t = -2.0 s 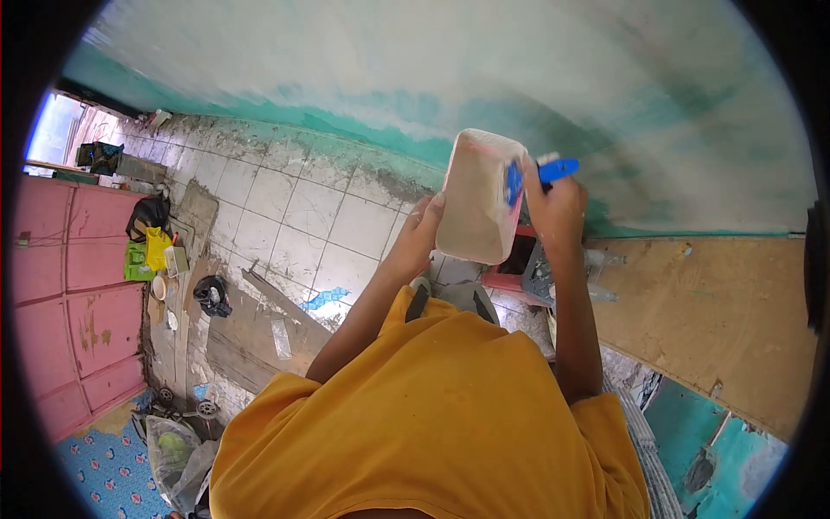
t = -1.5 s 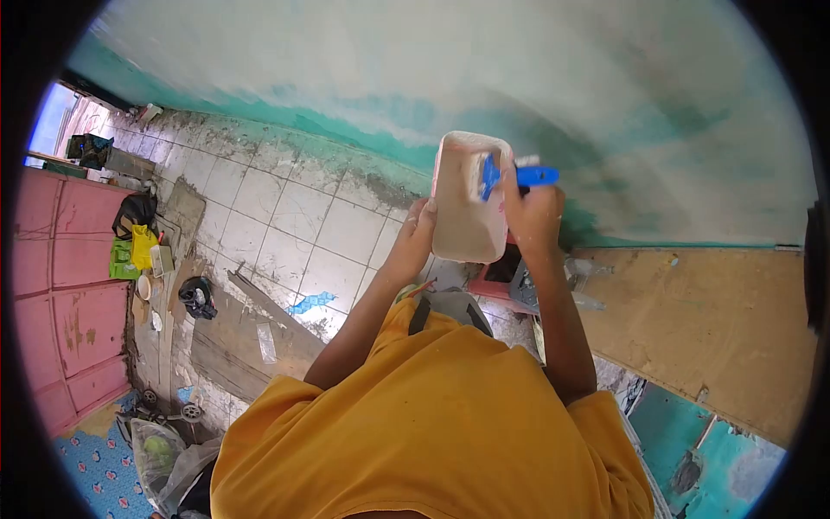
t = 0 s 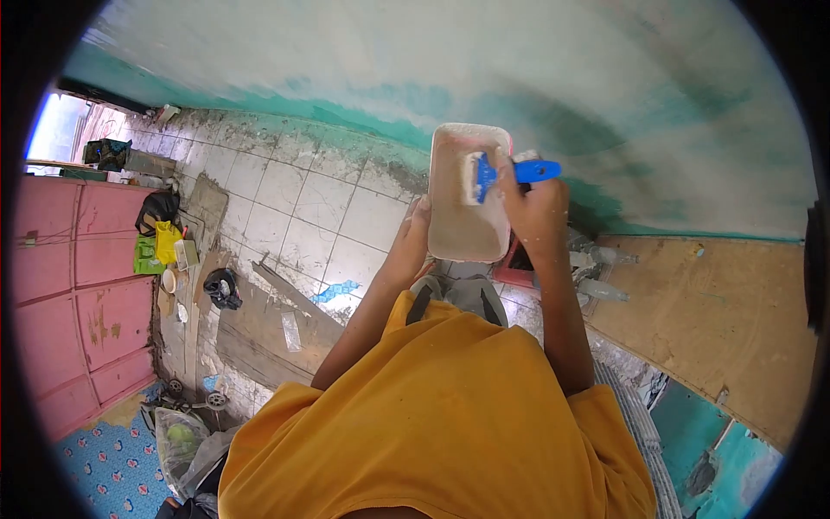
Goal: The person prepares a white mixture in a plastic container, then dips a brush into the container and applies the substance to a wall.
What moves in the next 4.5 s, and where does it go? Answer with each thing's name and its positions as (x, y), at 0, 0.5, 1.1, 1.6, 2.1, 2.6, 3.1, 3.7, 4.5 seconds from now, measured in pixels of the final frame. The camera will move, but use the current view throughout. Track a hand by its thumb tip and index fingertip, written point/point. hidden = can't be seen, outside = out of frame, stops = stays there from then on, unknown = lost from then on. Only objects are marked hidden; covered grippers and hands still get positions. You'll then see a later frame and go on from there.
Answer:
pink rectangular plastic container: (469, 192) (458, 183) (458, 180) (472, 183) (464, 174) (465, 172) (463, 168) (456, 171) (460, 174)
blue-handled paintbrush: (507, 174) (501, 192) (501, 190) (525, 169) (505, 173) (519, 159) (491, 137) (485, 149) (506, 140)
left hand: (424, 202)/(440, 198) (407, 191)/(431, 185) (409, 193)/(431, 182) (418, 201)/(443, 196) (417, 196)/(438, 193) (417, 192)/(441, 187) (418, 188)/(439, 185) (411, 193)/(436, 188) (406, 191)/(436, 184)
right hand: (493, 170)/(507, 184) (491, 176)/(506, 190) (501, 172)/(512, 186) (518, 155)/(528, 172) (501, 158)/(514, 173) (510, 142)/(521, 159) (492, 122)/(502, 140) (483, 137)/(497, 153) (491, 134)/(507, 146)

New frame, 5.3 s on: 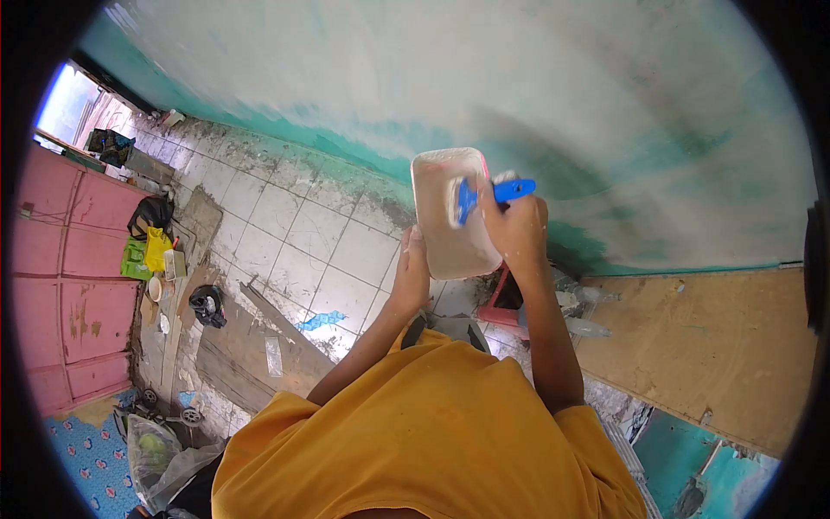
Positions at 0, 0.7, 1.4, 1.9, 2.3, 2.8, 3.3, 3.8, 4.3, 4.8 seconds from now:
pink rectangular plastic container: (455, 213) (452, 214) (452, 211) (448, 211) (435, 206) (455, 217) (450, 212) (456, 209) (474, 207) (485, 209)
blue-handled paintbrush: (488, 196) (485, 194) (492, 202) (483, 172) (482, 196) (498, 177) (482, 203) (510, 178) (546, 149) (547, 143)
left hand: (415, 231)/(428, 221) (412, 230)/(434, 229) (408, 226)/(437, 228) (397, 228)/(421, 223) (391, 224)/(413, 213) (406, 231)/(427, 228) (402, 225)/(424, 218) (422, 226)/(428, 219) (443, 226)/(439, 217) (460, 226)/(453, 214)
right hand: (482, 184)/(493, 198) (481, 178)/(494, 195) (481, 187)/(494, 199) (480, 168)/(493, 182) (473, 184)/(486, 194) (487, 168)/(502, 183) (474, 188)/(487, 198) (510, 158)/(514, 174) (548, 127)/(558, 146) (539, 118)/(559, 140)

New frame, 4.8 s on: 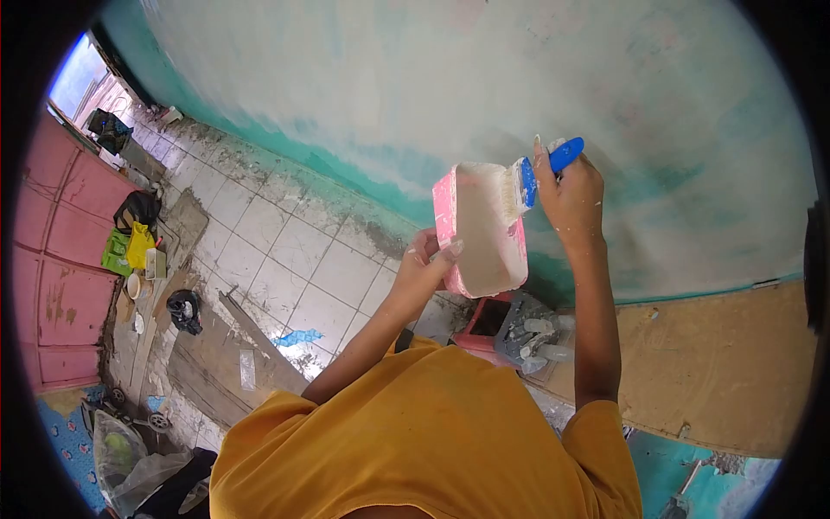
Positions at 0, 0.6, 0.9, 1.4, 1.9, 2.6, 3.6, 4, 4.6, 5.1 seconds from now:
pink rectangular plastic container: (480, 230) (481, 229) (483, 230) (479, 233) (504, 203) (498, 177) (392, 126) (387, 128) (368, 132) (354, 131)
blue-handled paintbrush: (539, 174) (528, 179) (551, 182) (572, 202) (739, 67) outside (508, 71) outside (530, 34) (464, 110)
left hand: (458, 243)/(449, 234) (460, 239)/(452, 236) (464, 239)/(453, 237) (458, 241)/(449, 243) (485, 209)/(473, 213) (481, 186)/(468, 191) (358, 124)/(370, 139) (354, 126)/(366, 141) (337, 131)/(349, 145) (324, 133)/(335, 145)
right hand: (534, 152)/(549, 172) (515, 178)/(531, 180) (539, 171)/(548, 173) (570, 188)/(566, 188) (726, 54)/(732, 60) outside (522, 73)/(517, 53) outside (535, 38)/(533, 22) (472, 117)/(469, 98)

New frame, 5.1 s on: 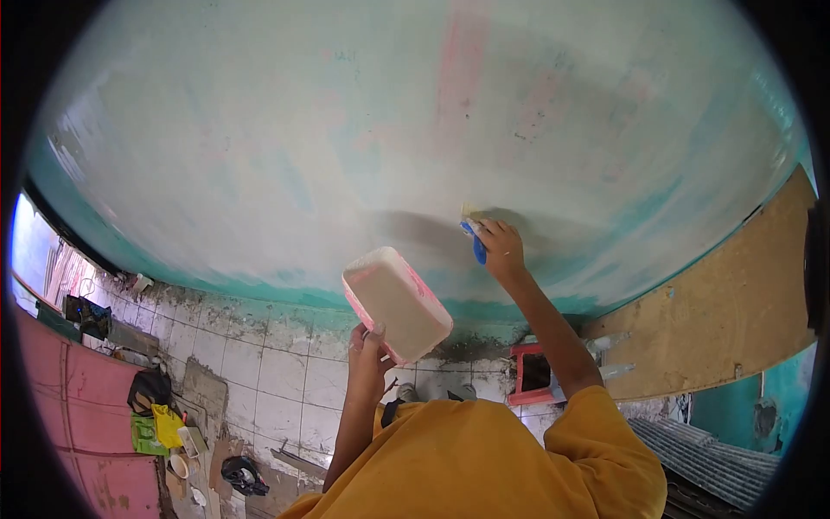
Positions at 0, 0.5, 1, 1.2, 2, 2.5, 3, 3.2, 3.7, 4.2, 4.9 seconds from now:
pink rectangular plastic container: (397, 306) (393, 307) (392, 333) (395, 348) (291, 288) (269, 290) (251, 297) (250, 298) (246, 299) (240, 301) (265, 307)
blue-handled paintbrush: (473, 234) (497, 135) (471, 165) (469, 160) (408, 204) (402, 151) (367, 220) (347, 147) (347, 219) (347, 236) (329, 296)
left hand: (378, 326)/(377, 321) (375, 328)/(372, 324) (380, 357)/(375, 348) (383, 372)/(379, 364) (268, 308)/(280, 303) (245, 303)/(258, 301) (227, 312)/(244, 309) (225, 312)/(245, 309) (222, 314)/(240, 311) (219, 315)/(235, 313) (242, 325)/(252, 315)
right hand: (482, 237)/(473, 221) (504, 138)/(495, 116) (483, 168)/(466, 147) (479, 159)/(462, 136) (414, 205)/(398, 188) (404, 147)/(389, 133) (377, 220)/(355, 206) (358, 146)/(334, 124) (354, 217)/(340, 206) (352, 239)/(342, 225) (325, 285)/(331, 272)

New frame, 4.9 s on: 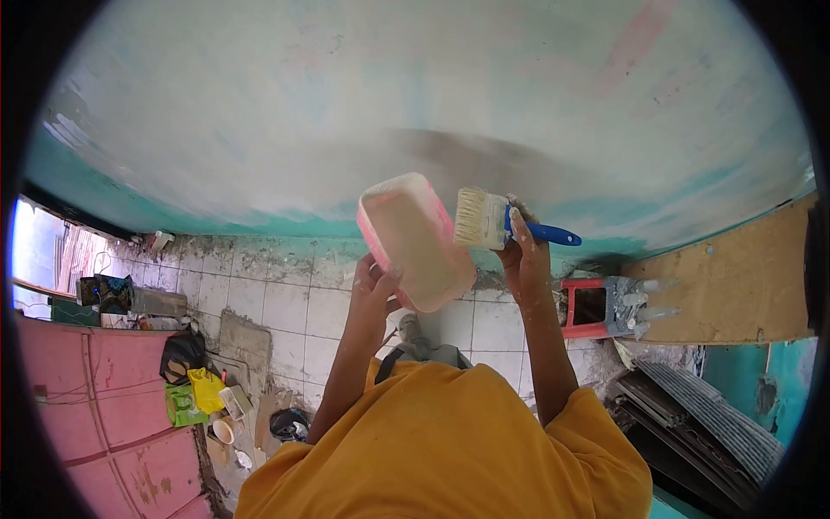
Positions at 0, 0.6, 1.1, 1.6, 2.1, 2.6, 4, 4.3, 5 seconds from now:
pink rectangular plastic container: (416, 241) (433, 295) (399, 280) (290, 230) (256, 219) (247, 207) (264, 204) (258, 208) (252, 211)
blue-handled paintbrush: (515, 226) (537, 253) (501, 257) (401, 88) (340, 100) outside hidden outside (268, 43)
left hand: (394, 267)/(385, 253) (420, 324)/(397, 296) (382, 307)/(371, 285) (266, 253)/(274, 240) (233, 242)/(246, 231) (224, 229)/(239, 222) (240, 225)/(254, 216) (235, 230)/(249, 220) (230, 232)/(243, 224)
right hand: (517, 214)/(511, 199) (512, 248)/(515, 231) (487, 248)/(492, 231) (380, 84)/(396, 63) (351, 103)/(332, 88) outside unknown

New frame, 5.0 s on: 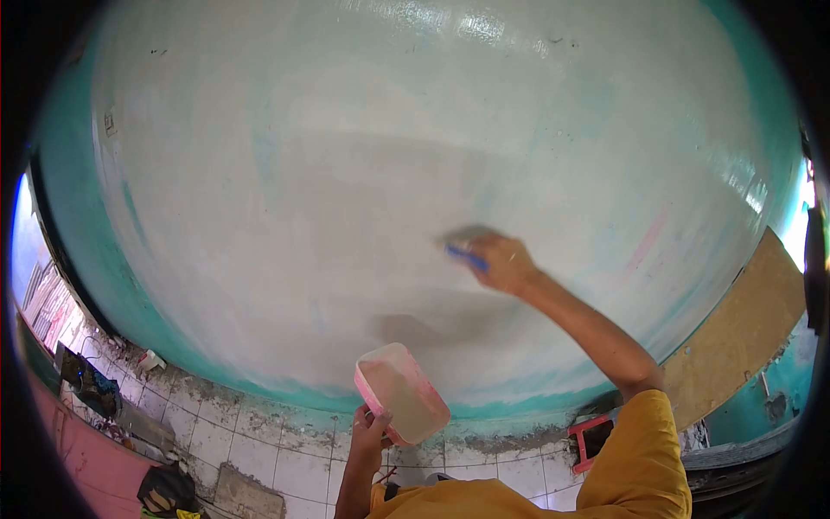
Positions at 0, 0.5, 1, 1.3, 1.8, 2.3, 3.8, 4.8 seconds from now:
pink rectangular plastic container: (402, 394) (396, 396) (381, 385) (399, 391) (431, 412) (440, 445) (259, 410) (264, 406)
blue-handled paintbrush: (463, 253) (464, 253) (473, 326) (477, 383) (504, 413) (515, 423) (370, 233) (371, 224)
left hand: (386, 412)/(377, 404) (380, 415)/(372, 408) (369, 404)/(358, 399) (396, 413)/(379, 402) (433, 438)/(409, 423) (437, 471)/(413, 455) (242, 431)/(245, 419) (248, 424)/(250, 415)
right hand: (468, 264)/(458, 246) (475, 259)/(463, 240) (457, 321)/(459, 309) (461, 379)/(460, 363) (486, 413)/(489, 406) (499, 422)/(501, 412) (378, 244)/(373, 225) (380, 226)/(373, 208)

